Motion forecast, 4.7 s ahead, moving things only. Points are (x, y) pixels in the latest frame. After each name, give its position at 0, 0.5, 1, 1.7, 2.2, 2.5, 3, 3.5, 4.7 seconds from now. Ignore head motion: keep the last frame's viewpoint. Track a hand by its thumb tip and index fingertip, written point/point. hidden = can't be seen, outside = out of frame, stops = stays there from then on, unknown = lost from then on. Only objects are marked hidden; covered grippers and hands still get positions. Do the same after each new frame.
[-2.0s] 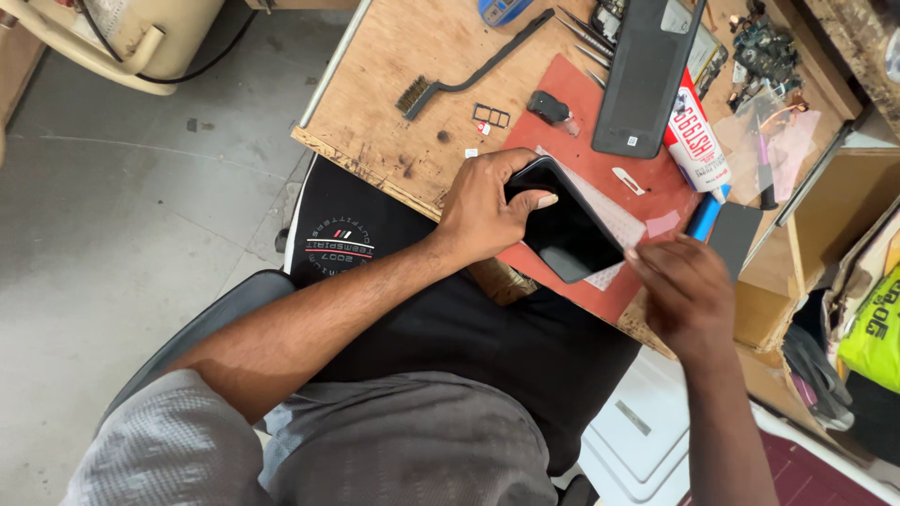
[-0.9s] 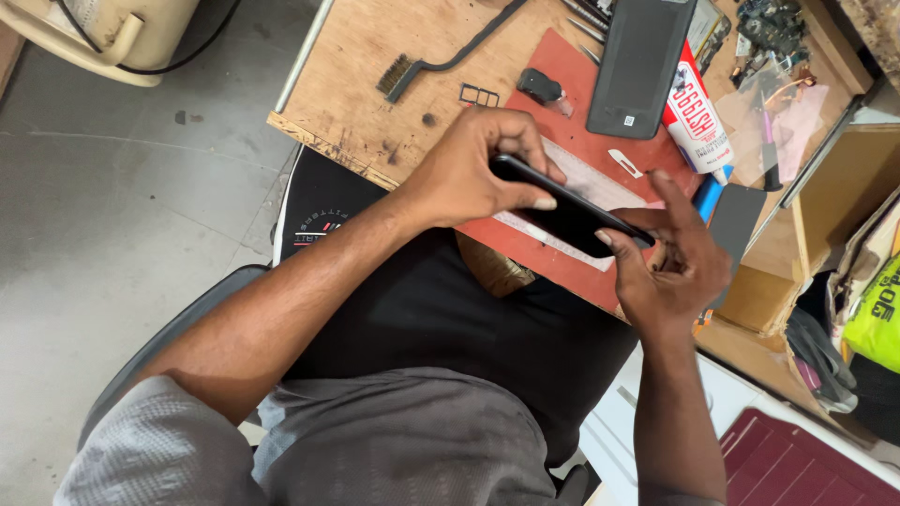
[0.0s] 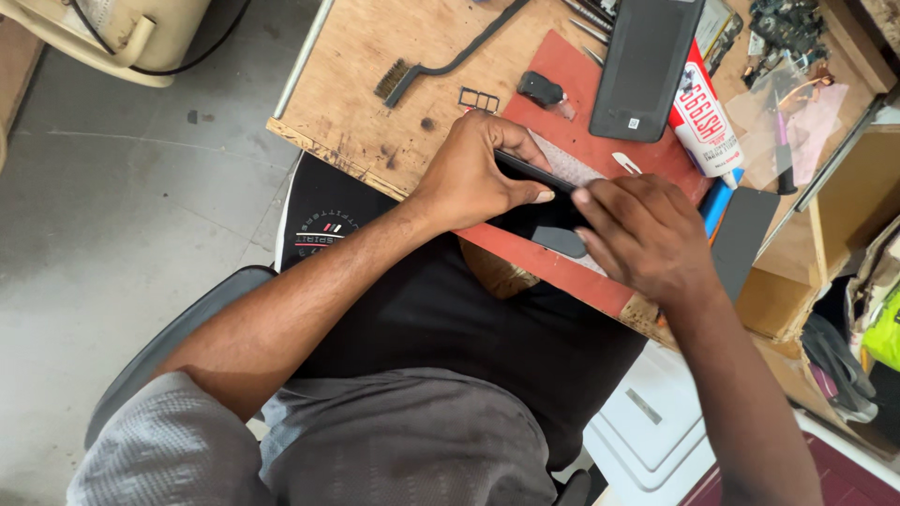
black smartphone: (550, 205) (544, 204) (544, 203) (550, 204) (547, 206) (552, 194) (554, 189) stops
left hand: (544, 195)/(535, 177) (543, 191)/(533, 172) (544, 190)/(533, 176) (544, 194)/(532, 176) (541, 190)/(531, 177) (543, 178)/(532, 169) (542, 175)/(531, 163) (541, 178)/(531, 163) (534, 177)/(524, 163)
right hand: (585, 227)/(582, 193) (567, 223)/(568, 187) (560, 218)/(573, 183) (604, 229)/(605, 199) (575, 221)/(591, 195) (574, 225)/(585, 192) (558, 223)/(580, 176) (586, 198)/(614, 152) (547, 211)/(576, 162)

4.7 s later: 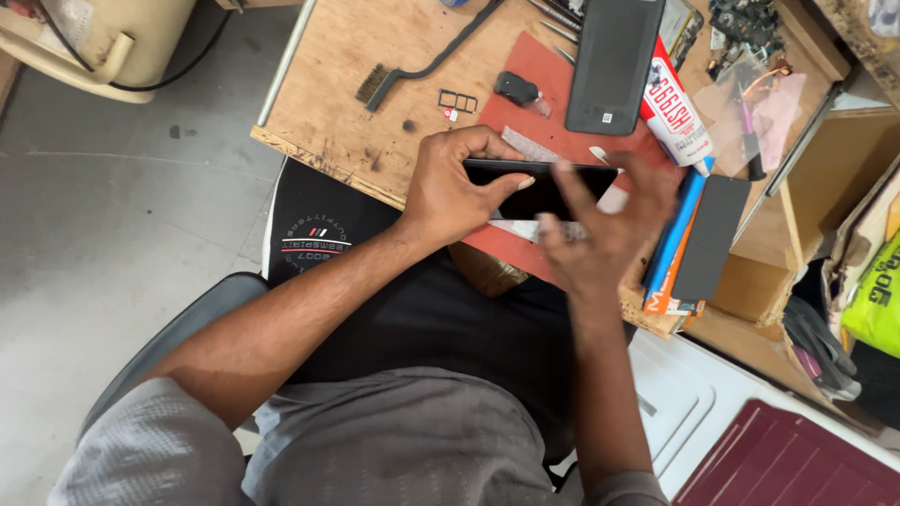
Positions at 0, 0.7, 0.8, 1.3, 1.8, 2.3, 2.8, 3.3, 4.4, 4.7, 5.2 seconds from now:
black smartphone: (539, 190) (544, 197) (548, 200) (540, 198) (546, 204) (553, 214) (532, 204) stops
left hand: (526, 181)/(515, 167) (532, 186)/(511, 140) (520, 181)/(513, 140) (520, 171)/(512, 139) (532, 196)/(508, 141) (537, 168)/(518, 123) (528, 266)/(556, 224) (543, 261)/(560, 230) (524, 262)/(553, 231) (533, 269)/(554, 235) (539, 284)/(565, 266)
right hand: (539, 213)/(564, 166) (540, 222)/(561, 170) (495, 232)/(508, 166) (494, 226)/(500, 170) (577, 201)/(601, 158) (595, 222)/(598, 206) (576, 224)/(570, 201) (553, 206)/(528, 165) (651, 225)/(655, 219) (614, 162)/(620, 165) (717, 139)/(707, 151)

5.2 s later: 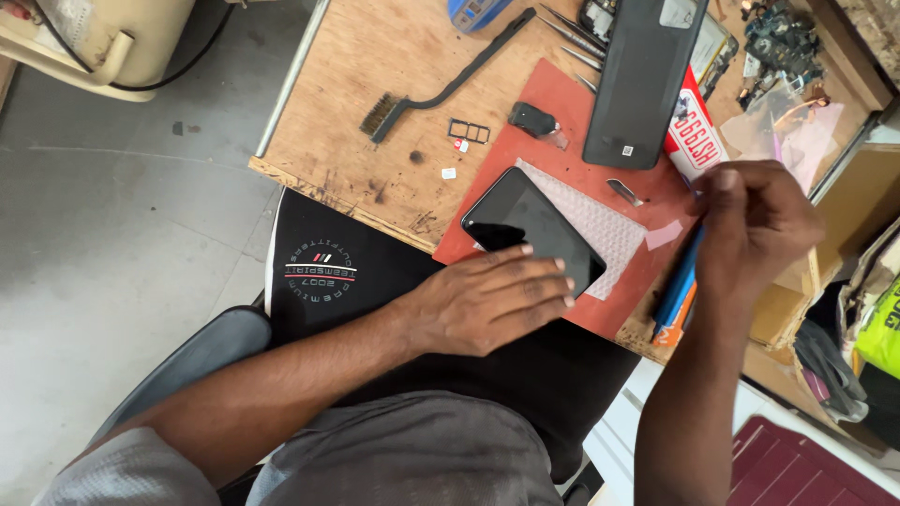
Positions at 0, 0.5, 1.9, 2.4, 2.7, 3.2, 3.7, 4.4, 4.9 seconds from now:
left hand: (536, 315)/(564, 298) (536, 316)/(562, 300) (547, 326)/(518, 307) (547, 253)/(537, 125) (543, 253)/(539, 123) (550, 322)/(572, 280) (556, 318)/(576, 276) stops
right hand: (729, 169)/(718, 181) (676, 212)/(681, 198) (570, 142)/(574, 126) (565, 138)/(574, 138) (668, 155)/(649, 170) (630, 272)/(630, 259) (598, 263)/(599, 246) (605, 269)/(584, 238) (605, 264)/(581, 235)

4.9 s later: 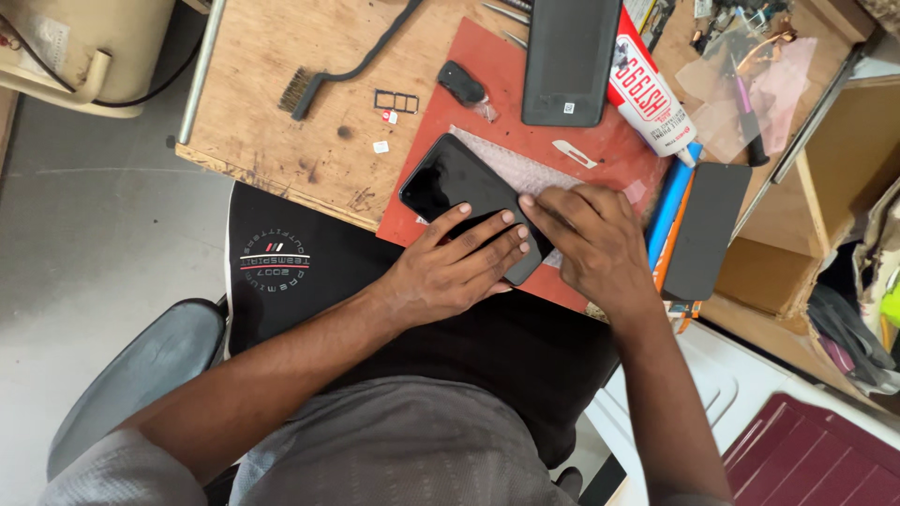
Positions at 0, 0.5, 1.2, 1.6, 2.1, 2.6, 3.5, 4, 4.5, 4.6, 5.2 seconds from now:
left hand: (509, 288)/(524, 245) (500, 286)/(519, 241) (498, 283)/(518, 242) (498, 277)/(518, 241) (496, 282)/(518, 245) (498, 283)/(517, 245) (490, 272)/(515, 245) (489, 271)/(508, 253) (489, 275)/(506, 253) (489, 273)/(506, 254) (494, 274)/(515, 246)
right hand: (560, 232)/(528, 202) (563, 226)/(536, 199) (525, 208)/(496, 169) (547, 221)/(515, 188) (547, 222)/(515, 190) (515, 211)/(523, 146) (490, 177)/(484, 110) (475, 217)/(455, 141) (472, 223)/(439, 134) (464, 216)/(439, 139) (484, 200)/(494, 86)

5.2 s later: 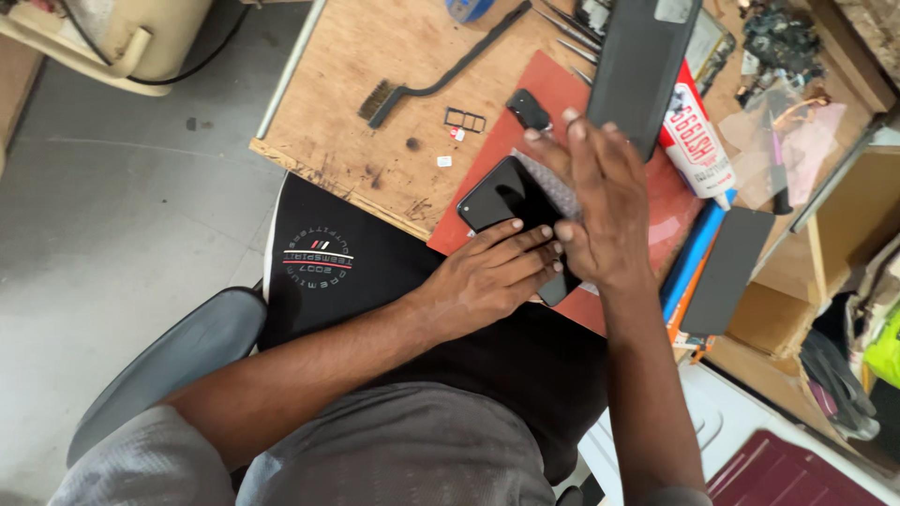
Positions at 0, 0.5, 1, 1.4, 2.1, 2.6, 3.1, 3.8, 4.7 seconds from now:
right hand: (547, 221)/(565, 113) (612, 233)/(602, 149) (561, 250)/(571, 170) (656, 278)/(659, 223) (556, 216)/(552, 139) (579, 251)/(581, 169) (572, 267)/(573, 196) (624, 294)/(636, 223) (620, 339)/(652, 276)

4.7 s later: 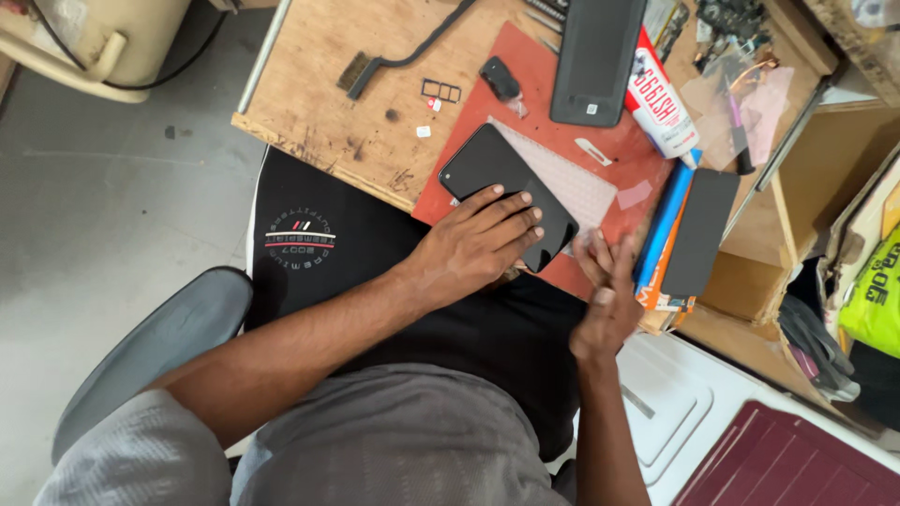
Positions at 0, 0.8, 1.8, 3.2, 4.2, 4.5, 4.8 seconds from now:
left hand: (509, 267)/(537, 231) (536, 233)/(562, 191) (534, 232)/(561, 190) (529, 238)/(559, 192) stops
right hand: (607, 292)/(633, 234) (630, 244)/(623, 210) (563, 223)/(584, 180) (556, 231)/(576, 191) (558, 210)/(583, 166) (541, 248)/(570, 205) (560, 207)/(584, 168)

